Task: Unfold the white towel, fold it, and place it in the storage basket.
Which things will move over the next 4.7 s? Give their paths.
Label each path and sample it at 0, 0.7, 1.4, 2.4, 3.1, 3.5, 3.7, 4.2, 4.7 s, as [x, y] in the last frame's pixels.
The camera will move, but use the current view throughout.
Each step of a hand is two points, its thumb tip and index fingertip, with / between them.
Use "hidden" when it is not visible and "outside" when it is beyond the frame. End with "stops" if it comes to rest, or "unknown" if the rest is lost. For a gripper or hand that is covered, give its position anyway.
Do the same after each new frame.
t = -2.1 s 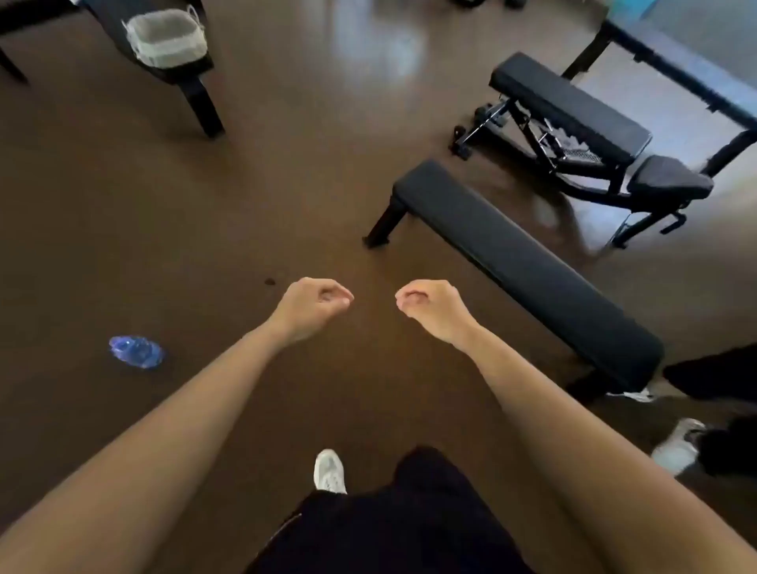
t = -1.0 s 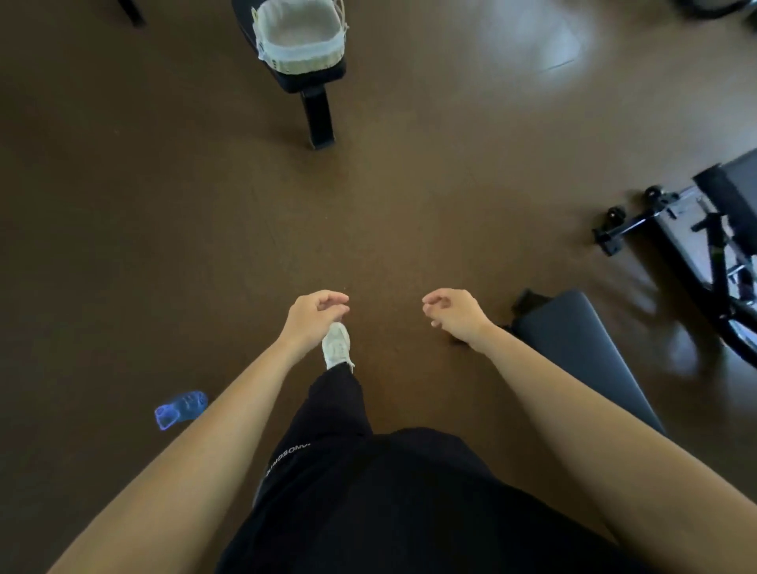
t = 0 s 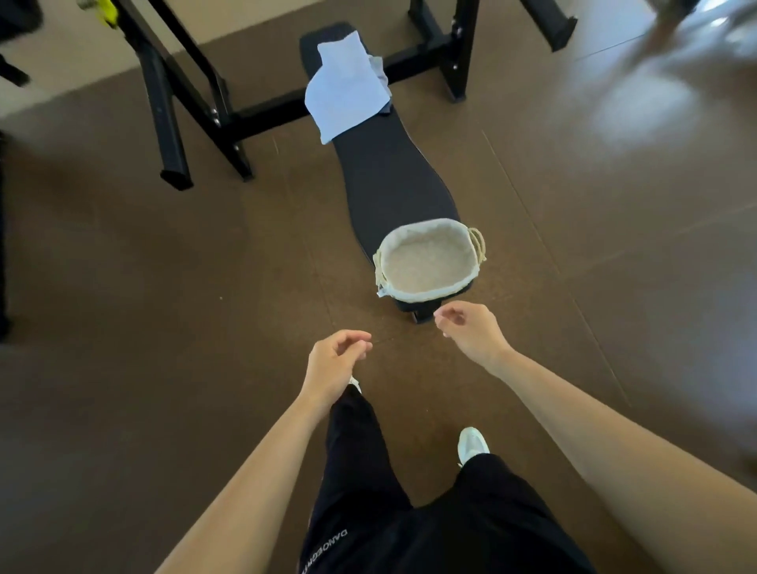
white towel: [348, 71] [348, 71] [352, 64] [361, 118] [367, 121] [363, 90] [379, 92] [403, 83] [398, 53]
left hand: [360, 345]/[371, 340] [288, 124]/[295, 124] [338, 49]/[335, 34] [345, 76]/[356, 72] [350, 89]/[347, 92] [355, 85]/[351, 85] [359, 85]/[354, 83] [397, 32]/[392, 34] [399, 37]/[406, 41]
right hand: [439, 318]/[434, 320] [343, 137]/[339, 141] [347, 70]/[361, 64] [372, 117]/[378, 120] [353, 95]/[356, 91] [367, 82]/[368, 81] [393, 83]/[392, 87] [432, 109]/[441, 106] [409, 29]/[408, 40]

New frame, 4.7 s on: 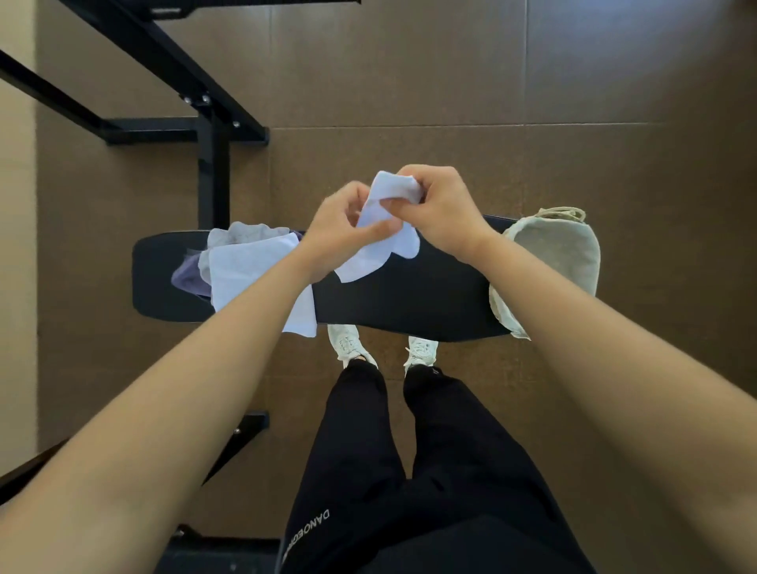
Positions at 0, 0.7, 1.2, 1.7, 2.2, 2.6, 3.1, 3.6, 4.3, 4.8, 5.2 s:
white towel: [384, 225] [391, 212] [366, 215] [370, 274] [381, 261] [371, 260] [353, 262] [345, 263] [343, 257] [378, 260] [422, 262]
left hand: [401, 220]/[385, 208] [290, 246]/[279, 251] [271, 262]/[270, 261] [333, 323]/[331, 316] [383, 311]/[377, 276] [329, 298]/[324, 283] [285, 301]/[276, 306] [278, 312]/[266, 305] [281, 263]/[273, 255] [321, 234]/[323, 235] [411, 238]/[411, 235]
right hand: [392, 200]/[400, 206] [512, 126]/[501, 123] [490, 225]/[480, 232] [435, 325]/[436, 314] [428, 289]/[446, 245] [398, 301]/[394, 263] [347, 328]/[332, 294] [335, 319]/[326, 293] [297, 301]/[302, 310] [347, 308]/[343, 311] [423, 321]/[420, 324]

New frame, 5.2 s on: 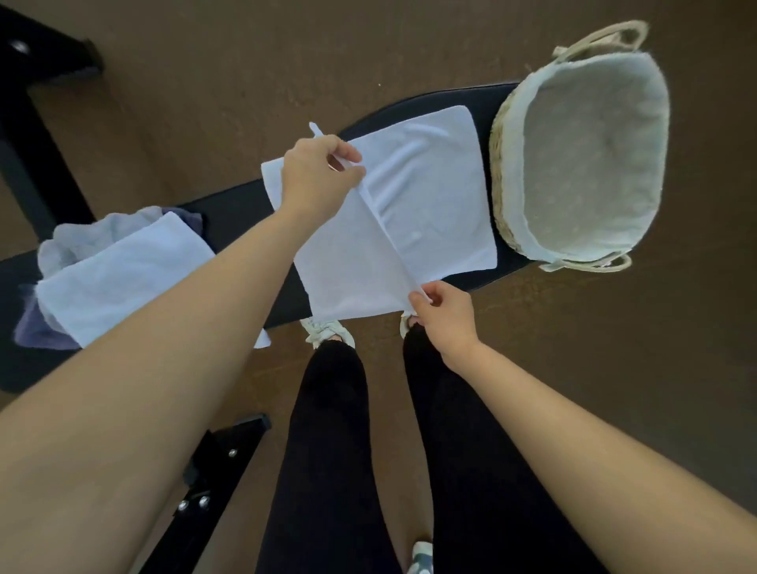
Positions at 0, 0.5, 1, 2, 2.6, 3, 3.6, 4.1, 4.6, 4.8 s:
white towel: [390, 219] [425, 218] [426, 213] [423, 201] [422, 212] [418, 222] [411, 238] [404, 228] [403, 212] [402, 212]
left hand: [358, 166]/[356, 161] [450, 131]/[456, 126] [444, 129]/[451, 104] [321, 198]/[310, 201] [352, 266]/[354, 270] [375, 291]/[373, 291] [341, 315]/[348, 324] [320, 308]/[328, 276] [315, 194]/[307, 186] [322, 235]/[315, 225]
right hand: [414, 292]/[411, 298] [498, 256]/[493, 268] [489, 257]/[484, 262] [459, 276]/[467, 272] [493, 269]/[505, 268] [487, 279]/[486, 277] [492, 297]/[495, 291] [490, 253]/[483, 246] [474, 196]/[496, 166] [446, 224]/[439, 194]

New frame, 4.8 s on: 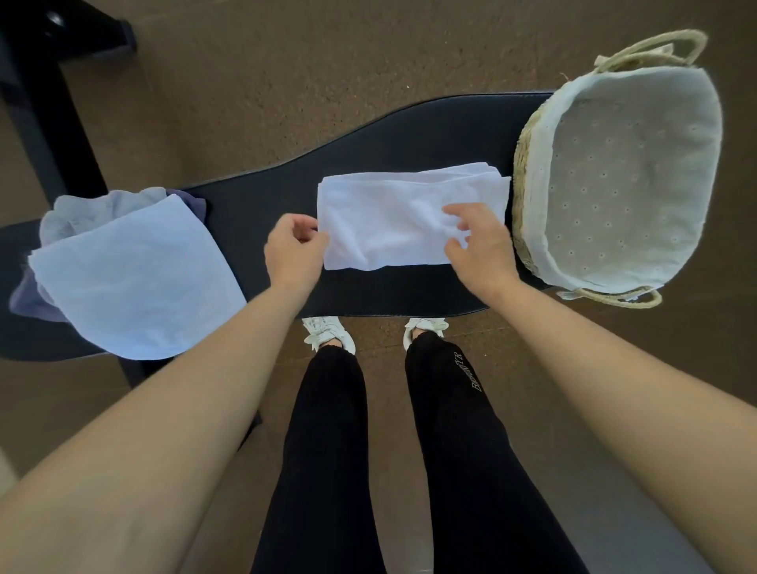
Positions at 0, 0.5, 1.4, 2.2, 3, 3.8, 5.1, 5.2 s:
white towel: [408, 219] [393, 221] [377, 218] [392, 214] [341, 220] [343, 226] [318, 228] [315, 231]
left hand: [322, 235]/[315, 224] [321, 253]/[313, 263] [298, 218]/[290, 217] [395, 250]/[377, 177] [326, 253]/[316, 222] [340, 251]/[334, 216] [307, 243]/[315, 206] [291, 230]/[300, 203]
right hand: [454, 236]/[450, 204] [419, 248]/[406, 202] [419, 213]/[413, 192] [455, 218]/[479, 204] [352, 226]/[356, 217] [371, 250]/[382, 217] [377, 252]/[344, 223] [374, 262]/[340, 227]

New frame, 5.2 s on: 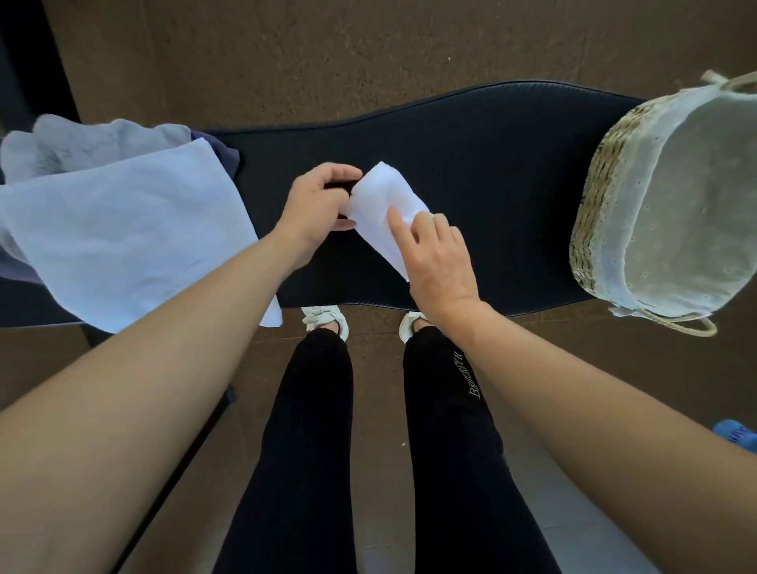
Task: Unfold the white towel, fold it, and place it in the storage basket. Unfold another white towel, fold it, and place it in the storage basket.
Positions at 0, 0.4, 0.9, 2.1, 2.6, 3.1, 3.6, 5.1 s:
white towel: [384, 213] [398, 232] [405, 249] [714, 149] [732, 147] [705, 145] [700, 150] [700, 150]
white towel: [132, 227] [132, 227] [132, 227] [132, 227] [132, 227] [132, 227] [132, 227] [200, 244]
left hand: [348, 206]/[361, 176] [397, 234]/[387, 184] [390, 257]/[377, 223] [672, 169]/[682, 126] [656, 165]/[672, 128] [649, 170]/[672, 146] [600, 219]/[607, 177] [35, 210]/[14, 195]
right hand: [437, 255]/[404, 211] [402, 288]/[380, 250] [411, 280]/[429, 242] [722, 152]/[729, 140] [714, 183]/outside [637, 213]/[671, 141] [701, 195]/[703, 179] [215, 260]/[199, 226]

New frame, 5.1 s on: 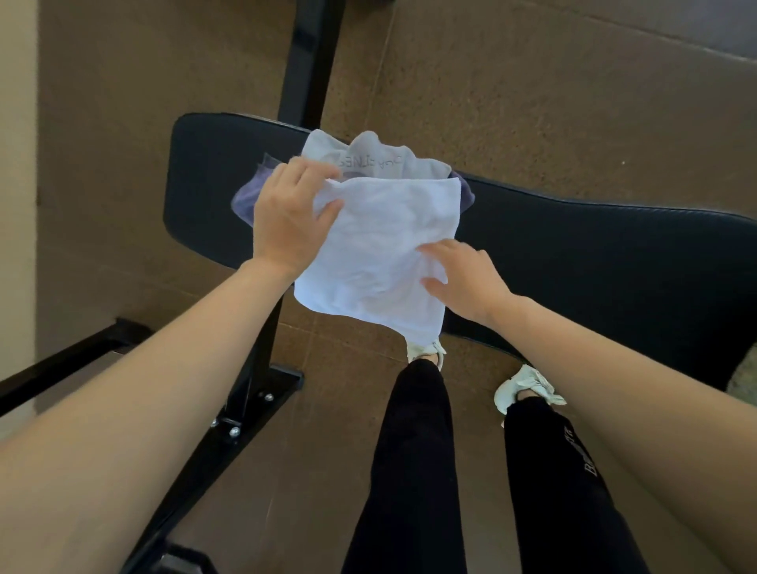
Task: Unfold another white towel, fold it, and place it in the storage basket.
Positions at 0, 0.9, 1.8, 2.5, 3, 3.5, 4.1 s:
white towel: [378, 251] [376, 268] [662, 154] [583, 274] [562, 294] [573, 294] [554, 283]
left hand: [340, 197]/[330, 182] [343, 191]/[347, 187] outside [399, 293]/[395, 298] [385, 320]/[382, 331] [461, 268]/[452, 245] [385, 267]/[363, 266]
right hand: [424, 276]/[417, 243] [423, 249]/[438, 234] outside [687, 387]/[670, 382] [645, 429]/[635, 416] [600, 362]/[615, 323] [575, 368]/[615, 304]

